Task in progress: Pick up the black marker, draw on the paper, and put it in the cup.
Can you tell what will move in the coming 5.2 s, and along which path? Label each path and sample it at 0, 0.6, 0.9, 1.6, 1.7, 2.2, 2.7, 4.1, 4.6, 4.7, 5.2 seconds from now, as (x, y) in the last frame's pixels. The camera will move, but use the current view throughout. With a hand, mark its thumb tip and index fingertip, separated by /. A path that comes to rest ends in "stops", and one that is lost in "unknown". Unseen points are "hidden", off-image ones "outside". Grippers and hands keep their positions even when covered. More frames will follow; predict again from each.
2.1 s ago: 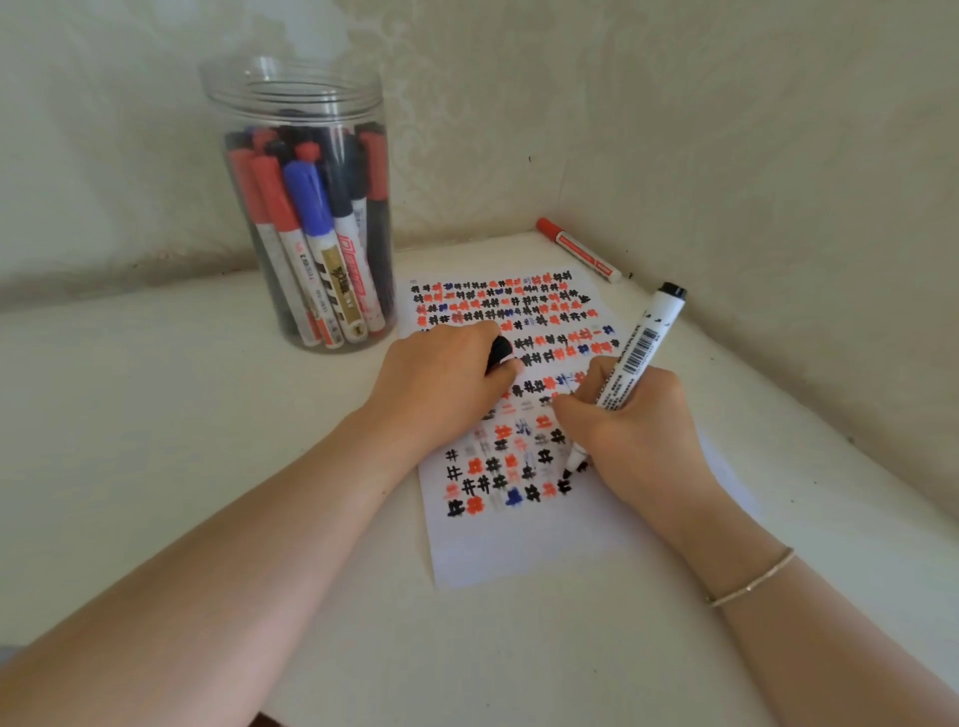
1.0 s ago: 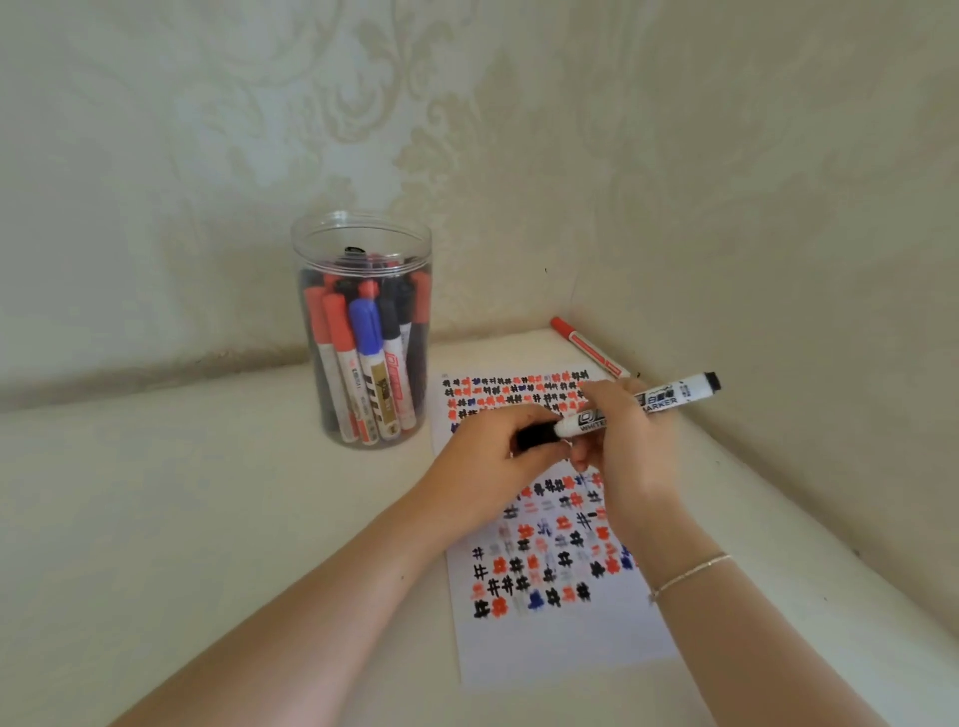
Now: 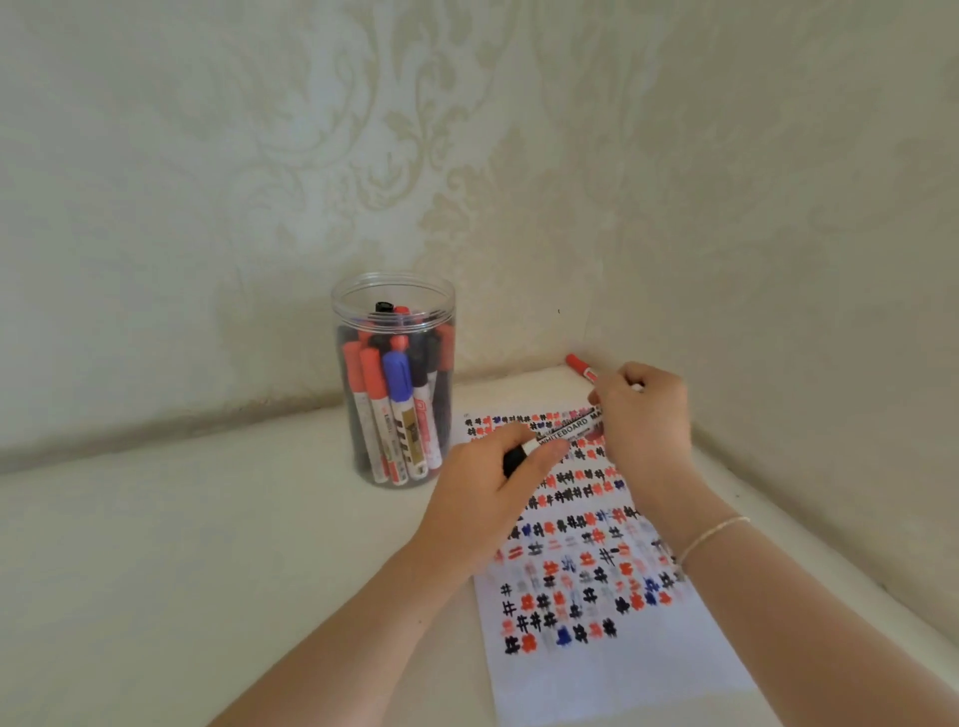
black whiteboard marker: (571, 430) (383, 170) (419, 226) (381, 233) (375, 231) (368, 236) (385, 232) (369, 213) (374, 208) (379, 209) (366, 248)
black marker cap: (515, 459) (334, 74) (411, 159) (370, 162) (363, 157) (349, 164) (376, 166) (342, 141) (347, 139) (357, 144) (359, 193)
clear plastic cup of markers: (397, 384) (397, 384) (397, 384) (397, 384) (397, 384) (397, 384) (397, 384) (397, 388) (387, 382) (379, 361) (385, 352)
left hand: (571, 445)/(555, 462) (358, 77)/(348, 31) (431, 169)/(436, 136) (381, 167)/(390, 139) (373, 160)/(380, 132) (359, 168)/(368, 140) (391, 177)/(406, 146) (364, 161)/(366, 123) (373, 155)/(381, 114) (377, 158)/(388, 116) (372, 193)/(384, 159)
right hand: (614, 385)/(599, 404) (478, 256)/(453, 239) (456, 269)/(438, 301) (420, 297)/(411, 311) (420, 296)/(400, 310) (397, 290)/(407, 284) (404, 302)/(407, 310) (419, 313)/(390, 326) (450, 297)/(442, 262) (442, 294)/(425, 249) (436, 298)/(410, 242)

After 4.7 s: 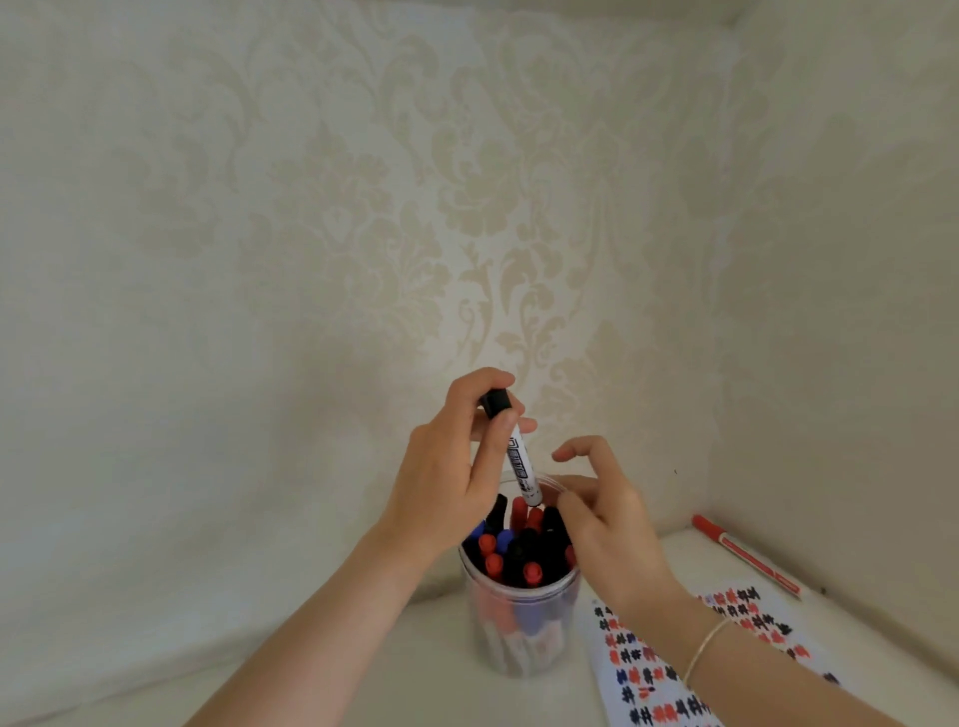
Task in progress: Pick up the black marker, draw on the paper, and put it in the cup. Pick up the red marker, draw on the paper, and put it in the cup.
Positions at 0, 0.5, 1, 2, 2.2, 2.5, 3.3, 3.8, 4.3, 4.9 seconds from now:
black whiteboard marker: (517, 453) (510, 492) hidden hidden hidden hidden hidden hidden hidden hidden
black marker cap: (496, 403) (502, 445) hidden hidden hidden hidden hidden hidden hidden hidden
red whiteboard marker: (748, 556) (748, 556) (748, 556) (748, 556) (748, 556) (738, 542) (795, 581) (917, 719) outside outside
red marker cap: (707, 528) (707, 528) (707, 528) (707, 528) (710, 528) (714, 529) (691, 598) (777, 724) outside outside
clear plastic cup of markers: (520, 582) (524, 570) (531, 568) (526, 609) (528, 610) (527, 609) (519, 590) stops
left hand: (512, 411)/(519, 380) (514, 447)/(518, 411) (544, 501)/(544, 493) (585, 449)/(567, 479) (592, 456)/(568, 479) (589, 459)/(563, 481) (743, 581)/(726, 572) (842, 725)/outside outside outside
right hand: (567, 497)/(550, 463) (561, 501)/(536, 457) (565, 488)/(538, 472) (586, 454)/(556, 474) (681, 514)/(669, 495) (745, 555)/(727, 526) (739, 507)/(736, 507) (742, 665)/(799, 710) (787, 696)/outside outside

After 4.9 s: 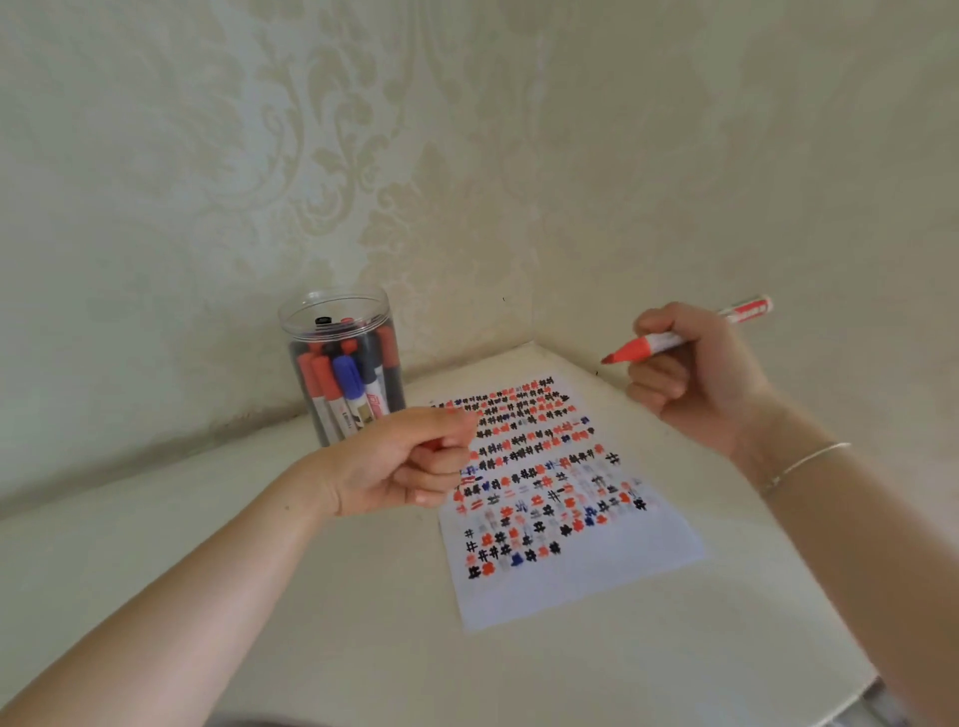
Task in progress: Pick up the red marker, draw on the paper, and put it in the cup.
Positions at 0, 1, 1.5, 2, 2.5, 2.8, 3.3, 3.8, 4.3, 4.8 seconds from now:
red whiteboard marker: (689, 331) (600, 466) (595, 467) (596, 468) (615, 452) (633, 388) (577, 411) (542, 424) (510, 437) (339, 198)
red marker cap: (435, 445) (515, 459) (514, 459) (515, 458) (510, 444) (525, 436) (525, 435) (476, 375) (414, 297) (330, 194)
left hand: (486, 420)/(436, 442) (537, 451)/(508, 477) (538, 451)/(508, 477) (536, 451)/(512, 476) (525, 433)/(535, 442) (550, 443)/(536, 414) (552, 440)/(549, 421) (507, 414)/(502, 447) (474, 418)/(476, 449) (303, 144)/(311, 168)
right hand: (637, 331)/(672, 339) (563, 483)/(594, 494) (565, 486)/(593, 498) (567, 489)/(592, 499) (563, 458)/(586, 474) (596, 366)/(602, 388) (543, 394)/(565, 415) (575, 388)/(580, 420) (533, 408)/(545, 451) (368, 212)/(348, 152)

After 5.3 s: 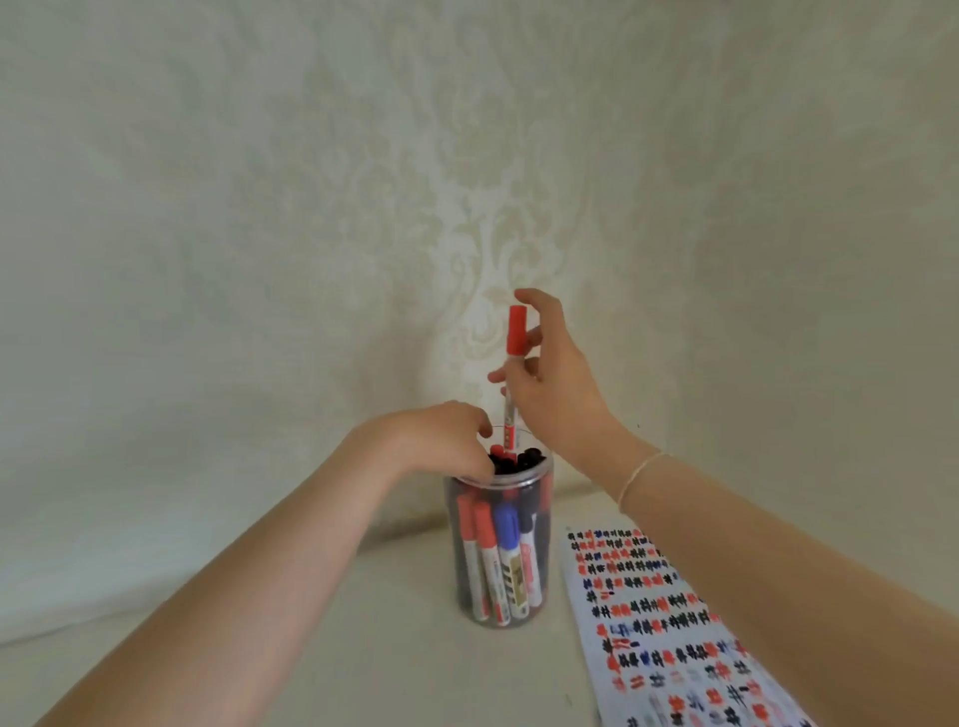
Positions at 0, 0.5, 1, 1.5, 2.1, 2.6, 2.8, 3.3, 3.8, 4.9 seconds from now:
red whiteboard marker: (512, 384) (535, 427) (544, 425) (555, 434) (548, 416) (513, 438) (510, 437) (568, 400) (535, 452) hidden
red marker cap: (517, 330) (552, 382) (573, 392) (562, 395) (586, 377) (523, 400) (515, 396) (606, 370) (541, 423) hidden
clear plastic cup of markers: (501, 532) (512, 543) (516, 545) (528, 543) (515, 538) (513, 541) (517, 542) (522, 540) (530, 546) (527, 561)
left hand: (490, 465)/(492, 427) (501, 512)/(523, 468) (523, 511)/(520, 479) (543, 514)/(530, 474) (526, 510)/(476, 483) (475, 474)/(476, 477) (464, 474)/(478, 477) (472, 459)/(532, 453) (497, 458)/(534, 470) (471, 446)/(505, 433)
right hand: (518, 356)/(509, 292) (541, 409)/(532, 348) (556, 413)/(554, 365) (556, 418)/(538, 363) (562, 402)/(577, 362) (510, 423)/(498, 386) (504, 422)/(492, 389) (574, 390)/(587, 368) (524, 436)/(507, 429) (500, 446)/(502, 444)

